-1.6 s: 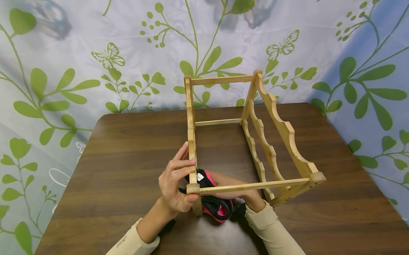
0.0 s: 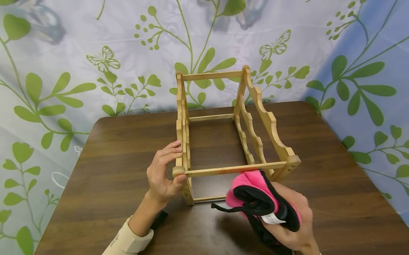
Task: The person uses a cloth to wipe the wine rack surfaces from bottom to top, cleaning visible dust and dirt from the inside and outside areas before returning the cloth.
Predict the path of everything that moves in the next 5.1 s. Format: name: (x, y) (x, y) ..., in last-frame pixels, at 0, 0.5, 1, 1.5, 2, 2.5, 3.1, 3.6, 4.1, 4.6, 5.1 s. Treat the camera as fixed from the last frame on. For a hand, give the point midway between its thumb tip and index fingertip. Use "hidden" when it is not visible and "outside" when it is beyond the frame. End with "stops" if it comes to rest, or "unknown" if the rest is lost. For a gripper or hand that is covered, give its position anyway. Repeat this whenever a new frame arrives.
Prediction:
wooden wine rack: (224, 138) (223, 138) (221, 137) (219, 135) (219, 135) (219, 135) (219, 135) (219, 135) (218, 134) (216, 133) (204, 130)
pink cloth with black trim: (261, 204) (268, 188) (274, 176) (278, 165) (266, 188) (261, 196) (261, 196) (276, 188) (276, 183) (267, 189) (260, 187)
left hand: (184, 165) (184, 165) (181, 164) (175, 159) (175, 158) (175, 159) (176, 158) (176, 158) (254, 165) (265, 166) (240, 168)

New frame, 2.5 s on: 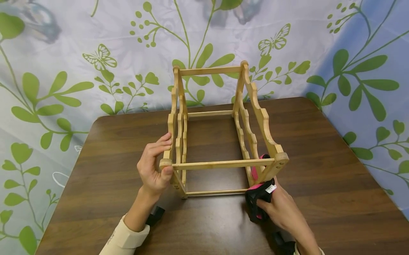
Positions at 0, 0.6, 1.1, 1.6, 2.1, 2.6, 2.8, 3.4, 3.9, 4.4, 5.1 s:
wooden wine rack: (216, 133) (216, 133) (216, 133) (215, 132) (212, 132) (200, 128) (197, 129) (196, 126) (195, 125) (203, 124) (201, 120)
pink cloth with black trim: (261, 194) (260, 194) (275, 186) (275, 182) (266, 187) (259, 186) (262, 184) (261, 184) (251, 173) (239, 177) (226, 187)
left hand: (171, 158) (172, 157) (172, 158) (251, 164) (263, 164) (237, 167) (220, 166) (173, 161) (166, 155) (148, 143) (138, 127)
right hand: (263, 186) (264, 189) (274, 181) (272, 180) (259, 186) (259, 186) (261, 184) (261, 183) (263, 176) (248, 182) (212, 197)

